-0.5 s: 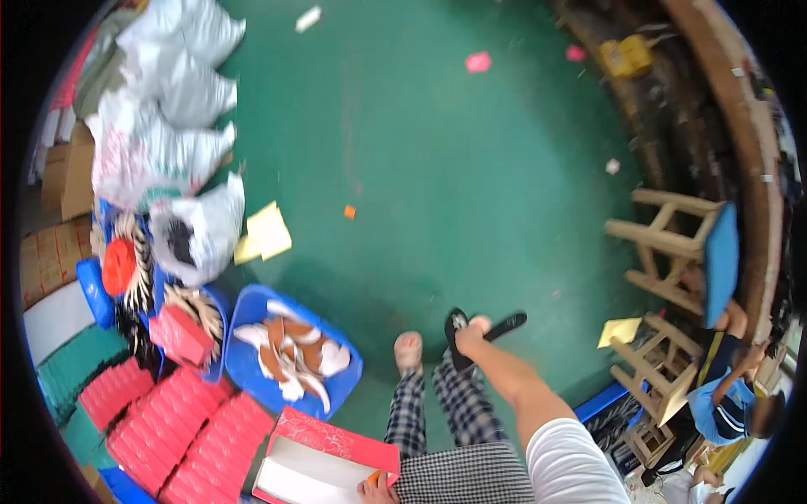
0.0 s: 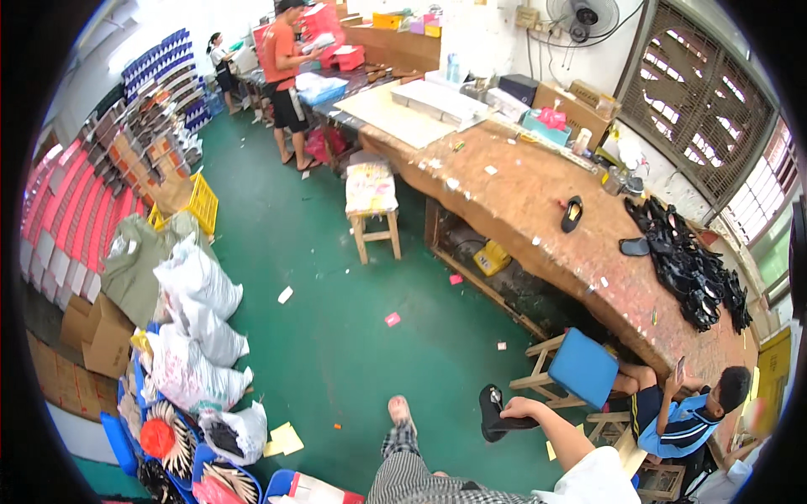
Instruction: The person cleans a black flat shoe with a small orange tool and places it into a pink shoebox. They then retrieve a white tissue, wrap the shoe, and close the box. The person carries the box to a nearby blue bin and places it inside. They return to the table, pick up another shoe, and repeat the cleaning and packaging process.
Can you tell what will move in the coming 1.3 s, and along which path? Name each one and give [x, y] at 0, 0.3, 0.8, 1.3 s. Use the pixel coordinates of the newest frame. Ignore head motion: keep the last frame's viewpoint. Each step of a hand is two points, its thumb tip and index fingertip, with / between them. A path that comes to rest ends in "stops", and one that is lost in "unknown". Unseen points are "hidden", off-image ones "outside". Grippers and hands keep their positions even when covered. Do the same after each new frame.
pink shoebox: [315, 493] [305, 421] [375, 201] [390, 118]
black flat shoe: [490, 411] [497, 329] [466, 154] [451, 161]
black flat shoe: [517, 423] [520, 356] [477, 179] hidden
left hand: outside/[343, 503] [334, 424]/[330, 423] [390, 227]/[389, 225] [393, 141]/[395, 136]
right hand: [500, 417]/[506, 414] [511, 333]/[512, 338] [479, 155]/[480, 162] [543, 222]/[533, 228]

